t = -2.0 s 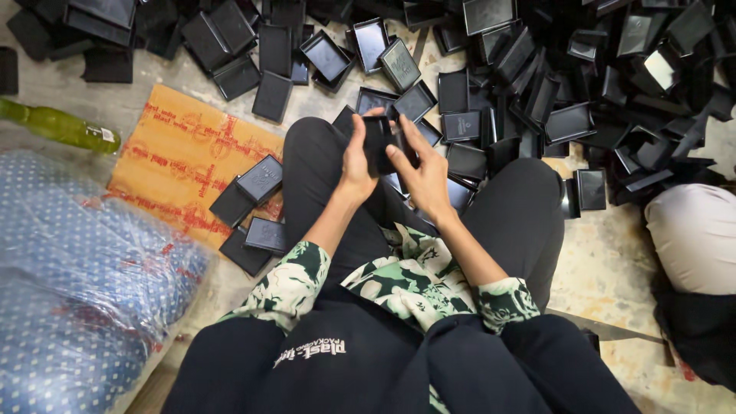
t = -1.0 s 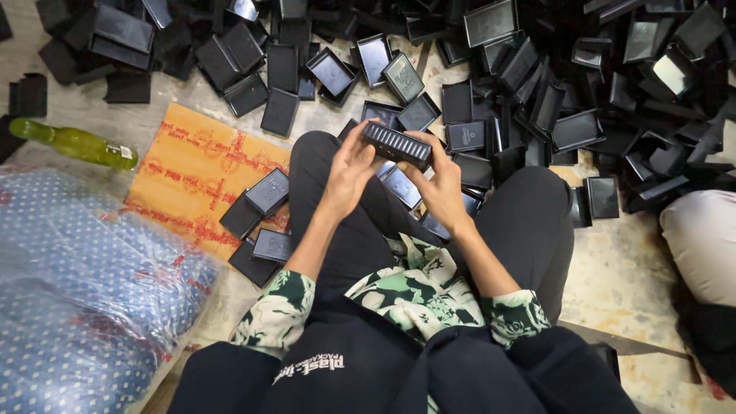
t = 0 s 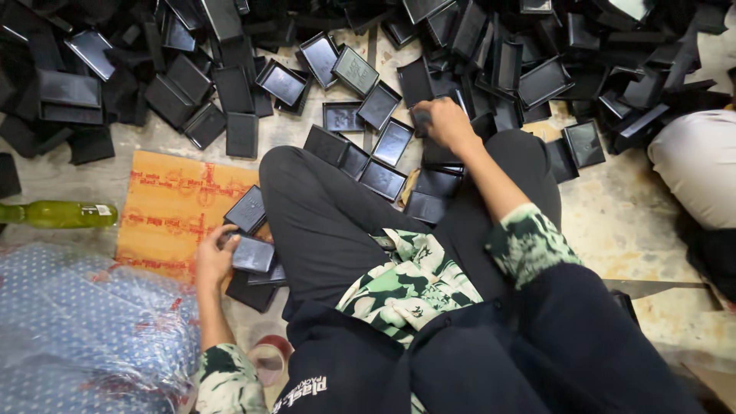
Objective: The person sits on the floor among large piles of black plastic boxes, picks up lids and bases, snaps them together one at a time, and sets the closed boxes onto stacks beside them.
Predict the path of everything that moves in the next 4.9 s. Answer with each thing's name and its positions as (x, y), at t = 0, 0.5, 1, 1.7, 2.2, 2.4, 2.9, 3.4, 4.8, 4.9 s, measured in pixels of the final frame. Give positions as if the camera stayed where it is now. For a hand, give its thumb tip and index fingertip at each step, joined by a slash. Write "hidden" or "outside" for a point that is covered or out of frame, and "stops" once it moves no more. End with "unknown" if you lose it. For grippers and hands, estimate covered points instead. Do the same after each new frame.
black plastic box: (425, 120) (423, 113) (385, 138) (344, 145) (341, 149) (351, 160) (346, 160) (231, 232) (250, 247) (250, 247)
left hand: (237, 237)/(234, 228) (281, 183)/(280, 177) (288, 180)/(289, 176) (328, 135)/(335, 109) (336, 144)/(338, 131) (324, 146)/(328, 135) (334, 160)/(331, 148) (216, 209)/(214, 199) (333, 157)/(362, 155) (331, 153)/(358, 154)
right hand: (428, 127)/(413, 107) (422, 131)/(416, 92) (398, 154)/(377, 119) (356, 149)/(355, 113) (346, 164)/(344, 118) (353, 186)/(350, 140) (365, 170)/(363, 156) (392, 142)/(390, 130) (383, 156)/(396, 142) (367, 176)/(376, 148)

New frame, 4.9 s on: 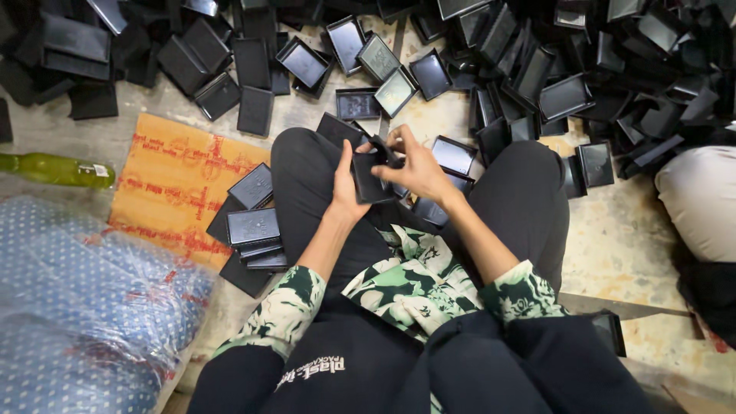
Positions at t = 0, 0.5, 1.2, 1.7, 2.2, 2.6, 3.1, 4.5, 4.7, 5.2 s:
black plastic box: (370, 177) (360, 164) (390, 132) (400, 143) (372, 151) (364, 155) (373, 151) (374, 134) (374, 138) (363, 156)
left hand: (345, 142)/(372, 146) (327, 134)/(357, 133) (341, 130)/(344, 129) (337, 141)/(340, 138) (349, 138)/(363, 129) (338, 137)/(358, 129) (355, 138)/(366, 128) (343, 119)/(362, 120) (345, 126)/(361, 126) (363, 157)/(358, 142)
right hand: (380, 169)/(392, 142) (373, 168)/(374, 138) (389, 146)/(402, 117) (397, 164)/(402, 117) (365, 170)/(373, 119) (377, 158)/(381, 128) (370, 154)/(373, 125) (371, 151)/(382, 119) (369, 151)/(382, 123) (364, 165)/(377, 144)

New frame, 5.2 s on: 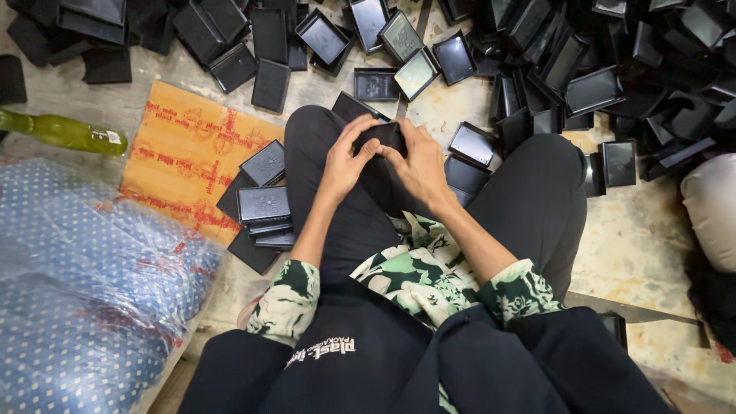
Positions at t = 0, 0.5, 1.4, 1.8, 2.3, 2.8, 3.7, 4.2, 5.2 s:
black plastic box: (378, 139) (373, 135) (368, 151) (361, 153) (364, 151) (366, 157) (372, 139) (293, 175) (265, 224)
left hand: (379, 140)/(374, 124) (346, 127)/(371, 130) (350, 131)/(363, 124) (327, 128)/(350, 119) (331, 128)/(352, 119) (339, 133)/(360, 125) (333, 137)/(350, 123) (274, 151)/(276, 147) (370, 146)/(372, 133)
right hand: (379, 148)/(394, 127) (375, 149)/(389, 122) (368, 174)/(373, 130) (372, 173)/(373, 130) (369, 171)/(372, 128) (364, 170)/(369, 132) (383, 158)/(384, 126) (381, 167)/(377, 158) (413, 125)/(420, 115)

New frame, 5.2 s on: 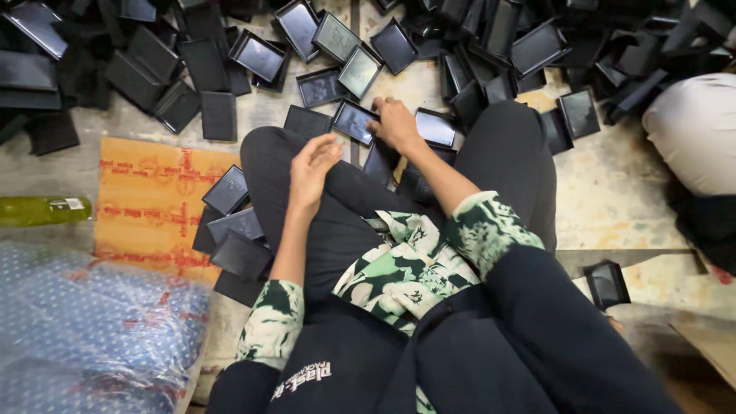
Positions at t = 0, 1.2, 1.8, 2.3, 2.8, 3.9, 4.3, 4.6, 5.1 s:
black plastic box: (355, 122) (329, 165) (312, 145) (312, 152) (313, 142) (231, 190) stops
black plastic box: (360, 71) (360, 71) (360, 71) (360, 71) (360, 71) (360, 71) (361, 77) (307, 122) (280, 132)
black plastic box half: hidden hidden hidden hidden hidden (323, 149) (331, 167) (327, 181) (336, 183)
black plastic box half: (382, 163) (342, 143) (290, 152) hidden hidden hidden hidden hidden hidden
left hand: (331, 151)/(331, 138) (301, 139)/(328, 130) (273, 129)/(304, 116) (276, 128)/(296, 122) (297, 149)/(295, 141) (346, 147)/(323, 119) (320, 141)/(330, 143) (289, 135)/(327, 137) (280, 139)/(287, 128)
right hand: (372, 120)/(377, 108) (355, 138)/(356, 132) (325, 150)/(331, 132) (318, 176)/(311, 134) (331, 152)/(337, 143) (334, 130)/(331, 142) (362, 108)/(363, 98) (345, 138)/(341, 131) (336, 178)/(342, 165)

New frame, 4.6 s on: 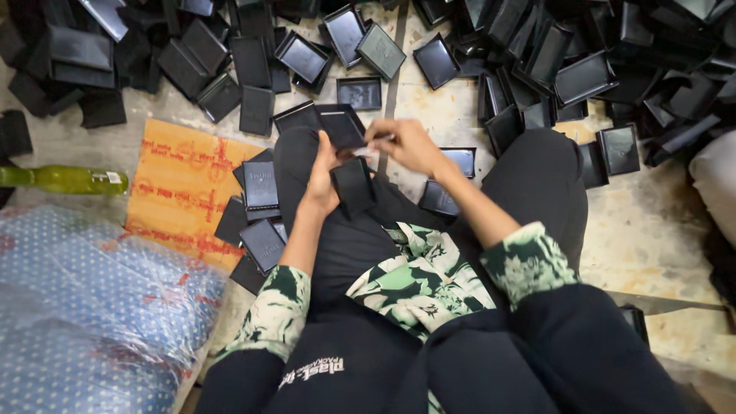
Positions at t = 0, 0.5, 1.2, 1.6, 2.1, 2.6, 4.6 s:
black plastic box: (342, 127) (314, 134) (325, 155) (345, 168) (330, 169) (353, 147) (374, 148)
black plastic box half: (353, 186) (361, 189) (370, 149) (358, 159) hidden hidden hidden
left hand: (322, 137)/(358, 143) (313, 140)/(321, 129) (300, 144)/(317, 125) (315, 147)/(335, 136) (310, 151)/(330, 142) (319, 151)/(328, 136) unknown
right hand: (376, 146)/(373, 138) (362, 184)/(369, 172) (366, 153)/(365, 130) (348, 166)/(352, 140) (331, 193)/(331, 143) (369, 164)/(372, 137) (385, 139)/(384, 131)

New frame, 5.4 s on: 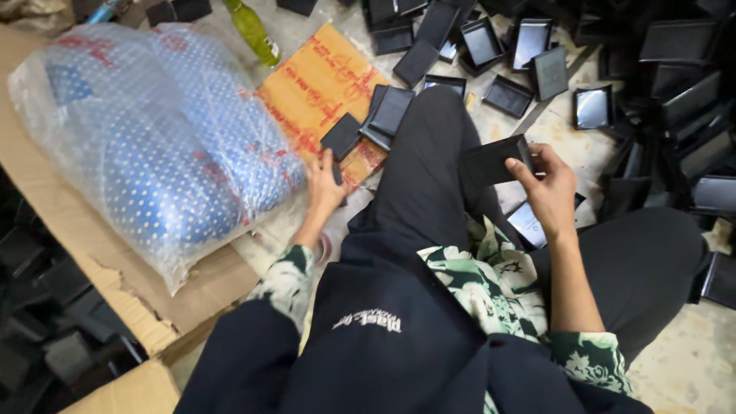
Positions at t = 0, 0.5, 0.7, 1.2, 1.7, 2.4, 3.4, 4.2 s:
black plastic box: (497, 161) (494, 172) (468, 173) (474, 173) (458, 180) (464, 174) (445, 179) hidden
black plastic box: (335, 173) (350, 127) (360, 155) (371, 161) (365, 181) (364, 182) (437, 205) hidden
black plastic box: (342, 136) (354, 133) (364, 163) hidden hidden (358, 205) (446, 218) hidden
left hand: (352, 180)/(327, 142) (352, 141)/(338, 103) (362, 158)/(352, 132) (366, 185)/(377, 145) (363, 191)/(362, 159) (370, 186)/(372, 157) (442, 173)/(436, 147) (32, 179)/outside
right hand: (509, 162)/(518, 153) (506, 173)/(513, 159) (484, 180)/(485, 165) (485, 178)/(486, 166) (474, 179)/(474, 169) (482, 175)/(482, 164) (449, 162)/(450, 154) (512, 151)/(507, 147)

